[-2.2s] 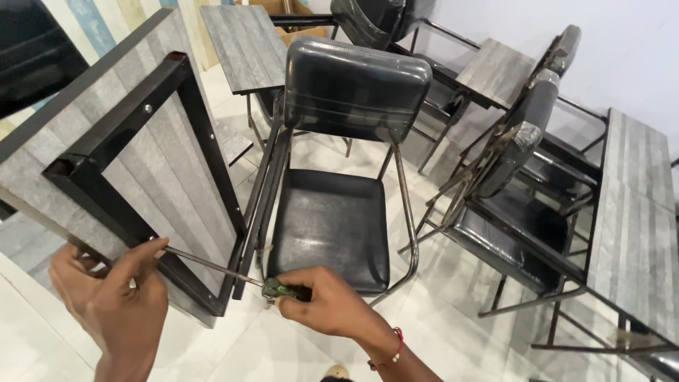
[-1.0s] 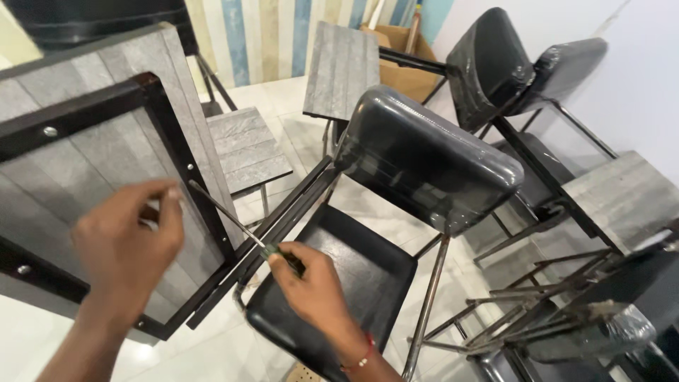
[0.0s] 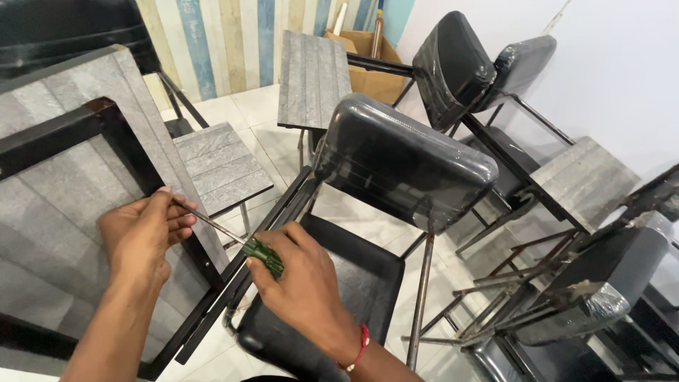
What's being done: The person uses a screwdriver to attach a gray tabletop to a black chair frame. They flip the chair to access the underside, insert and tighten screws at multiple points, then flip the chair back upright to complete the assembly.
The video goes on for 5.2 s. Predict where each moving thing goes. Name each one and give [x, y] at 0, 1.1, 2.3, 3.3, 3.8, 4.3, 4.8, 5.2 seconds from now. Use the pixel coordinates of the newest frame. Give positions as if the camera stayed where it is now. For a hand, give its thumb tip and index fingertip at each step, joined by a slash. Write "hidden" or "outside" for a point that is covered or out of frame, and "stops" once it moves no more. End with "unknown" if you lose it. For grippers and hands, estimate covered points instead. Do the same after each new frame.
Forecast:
green-handled screwdriver: [242, 242] [242, 245] [232, 248] [234, 256] [232, 249] [238, 251] [245, 254] [244, 254]
left hand: [164, 187]/[181, 203] [164, 191]/[178, 197] [154, 193]/[168, 195] [160, 199]/[179, 196] [156, 199]/[179, 194] [168, 191]/[185, 195] [176, 200]/[190, 198] [175, 202]/[188, 198]
right hand: [252, 261]/[258, 241] [264, 248]/[243, 242] [246, 264]/[226, 258] [249, 249]/[231, 254] [237, 265]/[249, 249] [241, 270]/[255, 270] [252, 273]/[259, 264] [251, 271]/[255, 261]

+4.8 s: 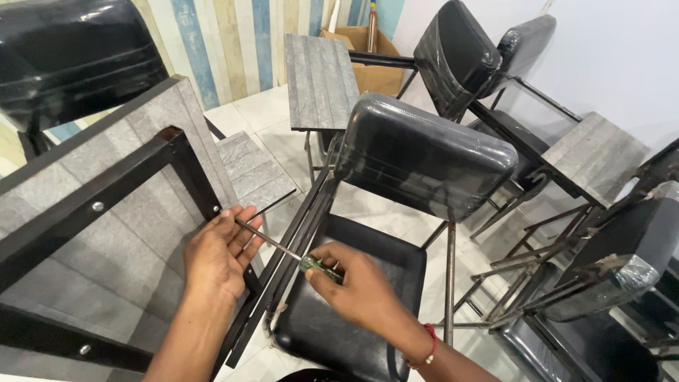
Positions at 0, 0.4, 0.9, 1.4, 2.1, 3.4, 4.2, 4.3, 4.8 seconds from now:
green-handled screwdriver: [296, 258] [295, 258] [292, 253] [291, 254] [288, 260] [285, 267] [278, 277] [277, 267] [286, 265]
left hand: [226, 212]/[237, 209] [225, 214]/[235, 210] [224, 214]/[233, 209] [220, 210]/[229, 209] [213, 208]/[226, 206] [210, 215]/[229, 209] [207, 219]/[222, 208] [205, 220]/[223, 207] [204, 217]/[219, 214]
right hand: [309, 275]/[311, 266] [306, 273]/[307, 264] [309, 271]/[307, 261] [305, 269]/[306, 263] [311, 265]/[298, 279] [312, 258]/[283, 268] [298, 289]/[286, 290] [299, 294]/[292, 278] [306, 292]/[303, 266]

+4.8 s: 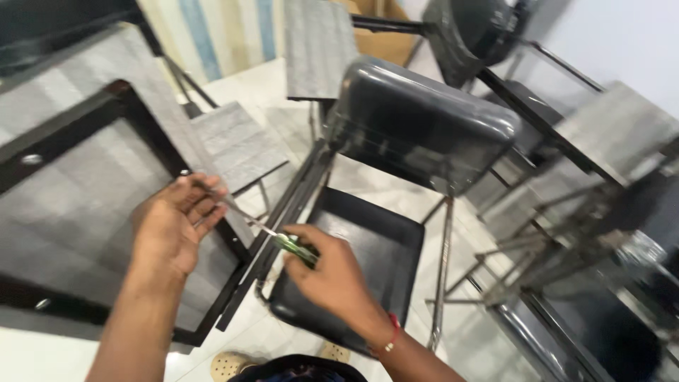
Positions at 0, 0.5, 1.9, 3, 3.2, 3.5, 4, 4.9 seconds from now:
green-handled screwdriver: [268, 231] [294, 275] [275, 300] [288, 290] [288, 288] [285, 276] [278, 283] [280, 275]
left hand: [185, 181]/[200, 179] [226, 232]/[231, 237] [237, 248]/[247, 248] [238, 255]/[243, 248] [244, 255]/[248, 249] [241, 248]/[250, 239] [231, 244]/[238, 233] [228, 247]/[231, 241]
right hand: [287, 258]/[285, 232] [308, 287]/[308, 274] [284, 314]/[288, 304] [308, 296]/[296, 292] [303, 300]/[297, 286] [300, 298]/[294, 276] [298, 282]/[286, 290] [295, 289]/[286, 275]

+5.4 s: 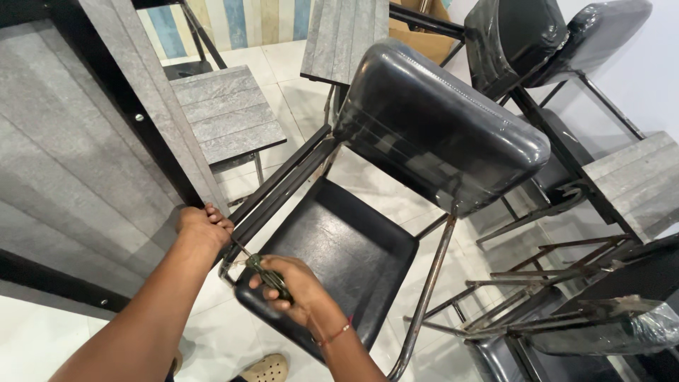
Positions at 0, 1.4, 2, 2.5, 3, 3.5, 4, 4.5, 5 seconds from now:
green-handled screwdriver: [250, 258] [240, 251] [242, 254] [246, 261] [242, 259] [240, 255] [241, 247] [244, 256] [238, 267]
left hand: [202, 212]/[206, 206] [203, 215]/[213, 209] [206, 214]/[215, 210] [205, 214]/[214, 209] [202, 216]/[209, 207] [201, 214]/[205, 206] [206, 207]/[209, 201] [218, 209]/[220, 204] [214, 207]/[215, 204]
right hand: [260, 264]/[250, 264] [259, 283]/[253, 257] [257, 284]/[252, 261] [254, 281]/[256, 260] [254, 274]/[253, 283] [251, 265]/[246, 269] [249, 270]/[247, 249] [230, 273]/[240, 266] [237, 272]/[220, 282]

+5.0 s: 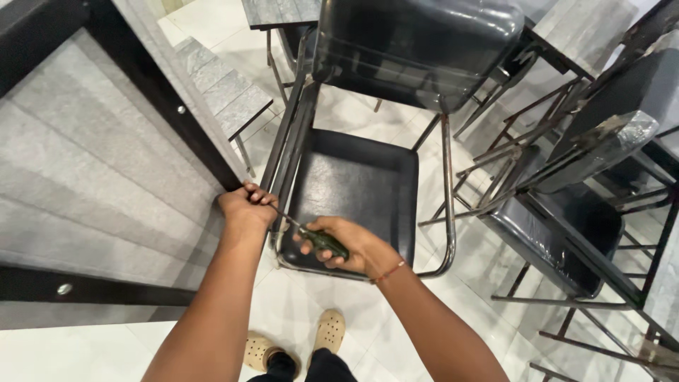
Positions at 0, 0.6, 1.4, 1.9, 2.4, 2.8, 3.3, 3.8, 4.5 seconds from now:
green-handled screwdriver: [299, 227] [291, 223] [292, 216] [293, 225] [293, 220] [292, 219] [292, 304] [276, 326] [275, 331]
left hand: [244, 188]/[246, 184] [233, 190]/[234, 183] [231, 192]/[233, 184] [231, 194]/[233, 188] [232, 195]/[234, 188] [228, 198]/[234, 192] [218, 285]/[231, 275] [212, 297]/[221, 289] [205, 296]/[212, 293]
right hand: [310, 226]/[298, 240] [309, 214]/[293, 232] [310, 218]/[298, 218] [307, 220]/[301, 231] [314, 211]/[306, 220] [321, 235]/[313, 214] [309, 315]/[305, 306] [290, 343]/[288, 324] [292, 341]/[279, 337]

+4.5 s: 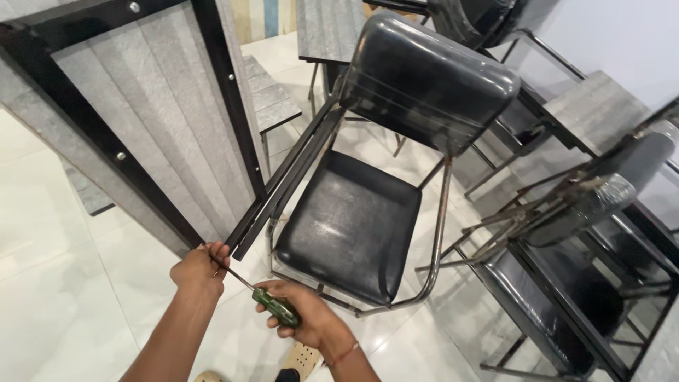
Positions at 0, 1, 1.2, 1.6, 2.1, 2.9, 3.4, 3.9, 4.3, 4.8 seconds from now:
green-handled screwdriver: [255, 290] [235, 304] [234, 294] [243, 290] [250, 286] [255, 283] [248, 281] [248, 291] [249, 291] [245, 287]
left hand: [203, 247]/[209, 246] [197, 250]/[207, 244] [198, 252]/[210, 244] [199, 241]/[205, 233] [197, 246]/[201, 239] [205, 249]/[216, 238] [198, 247]/[210, 240] [194, 247]/[199, 246] [190, 248]/[201, 244] [190, 242]/[199, 238]
right hand: [268, 294]/[257, 290] [233, 330]/[226, 315] [244, 341]/[236, 306] [251, 296]/[232, 312] [263, 297]/[255, 305] [270, 290]/[256, 299] [265, 294]/[263, 290] [261, 300]/[247, 309] [260, 302]/[261, 291] [255, 305]/[247, 297]

